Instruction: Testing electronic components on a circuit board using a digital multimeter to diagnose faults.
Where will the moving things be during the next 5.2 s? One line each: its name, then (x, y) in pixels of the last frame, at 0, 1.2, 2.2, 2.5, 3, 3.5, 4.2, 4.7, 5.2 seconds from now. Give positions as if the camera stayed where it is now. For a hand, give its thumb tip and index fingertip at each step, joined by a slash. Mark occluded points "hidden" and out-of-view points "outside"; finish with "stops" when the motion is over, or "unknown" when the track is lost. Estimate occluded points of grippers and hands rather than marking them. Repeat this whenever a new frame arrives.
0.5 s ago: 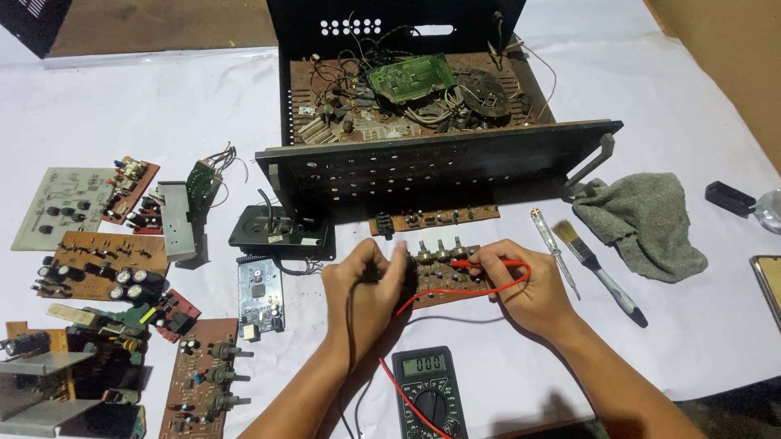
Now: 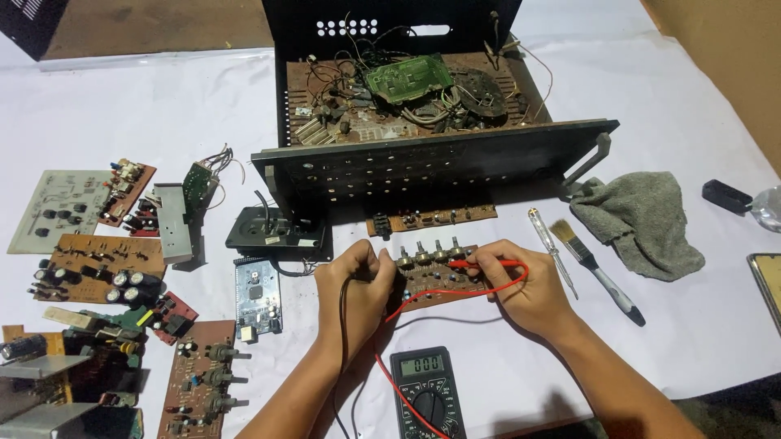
left hand: (380, 253)/(376, 283) (393, 268)/(382, 293) (382, 249)/(377, 276) (391, 250)/(385, 274) (386, 254)/(380, 277) (377, 255)/(370, 280) (380, 257)/(373, 282) stops
right hand: (480, 249)/(471, 263) (477, 263)/(475, 285) (482, 255)/(473, 274) (479, 256)/(472, 275) (478, 254)/(472, 275) (485, 252)/(477, 271) (491, 251)/(481, 267) (490, 252)/(477, 263) (490, 250)/(473, 261)

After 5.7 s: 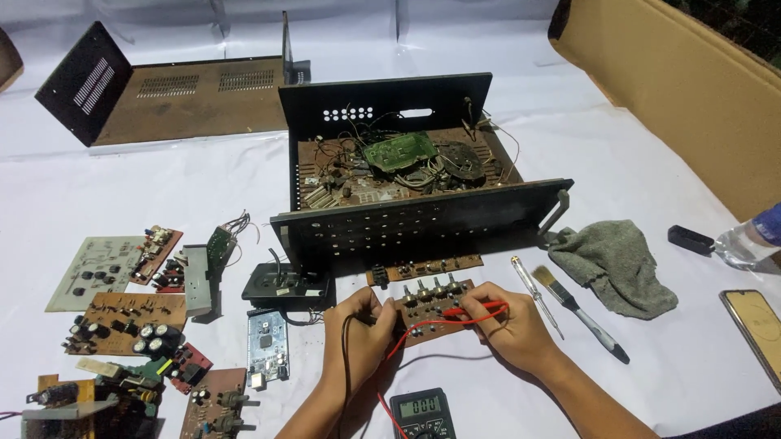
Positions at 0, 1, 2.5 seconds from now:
red multimeter probe: (473, 309) (478, 307) (487, 299)
right hand: (469, 302)/(463, 312) (474, 295)/(468, 311) (484, 287)/(478, 300)

